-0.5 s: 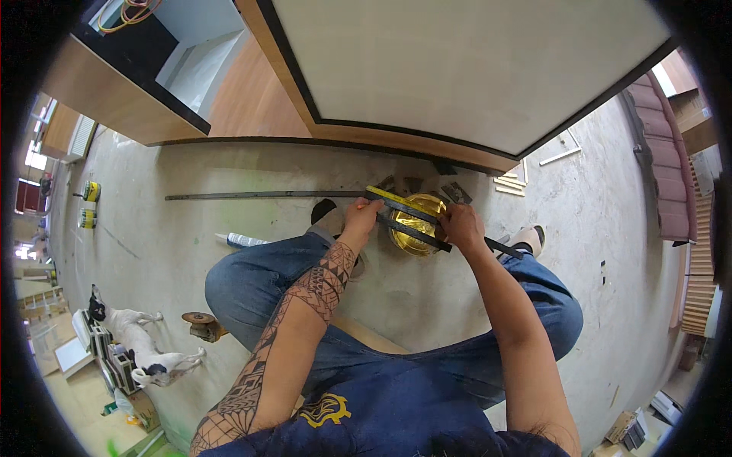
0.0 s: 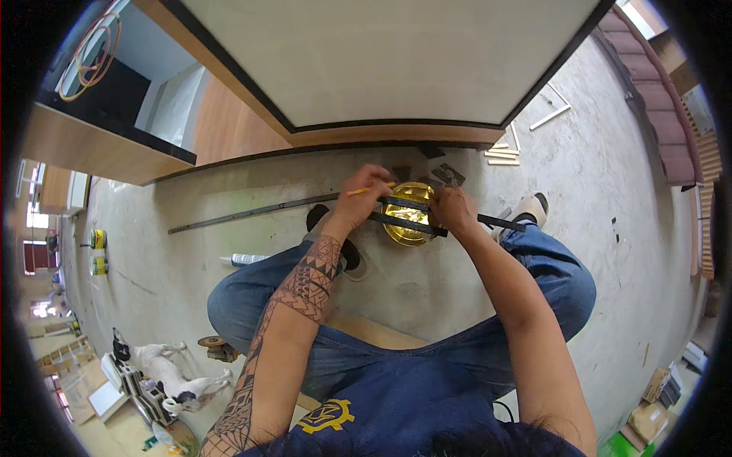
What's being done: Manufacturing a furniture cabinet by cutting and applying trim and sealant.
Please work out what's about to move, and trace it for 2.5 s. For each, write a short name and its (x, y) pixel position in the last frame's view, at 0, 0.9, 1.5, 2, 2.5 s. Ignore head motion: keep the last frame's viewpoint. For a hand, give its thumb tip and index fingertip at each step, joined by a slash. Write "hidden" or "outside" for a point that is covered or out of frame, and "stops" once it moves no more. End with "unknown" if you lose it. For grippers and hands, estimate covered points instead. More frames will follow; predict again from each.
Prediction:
tape measure with yellow blade: (432, 202) (424, 196) (420, 196) (421, 196) (441, 187)
yellow pencil: (368, 189) (385, 201) stops
left hand: (379, 181)/(381, 178) (398, 204)/(394, 198) stops
right hand: (435, 199)/(438, 199) (430, 199)/(435, 200) (430, 203)/(436, 200) (431, 202)/(437, 199) (448, 206)/(458, 207)

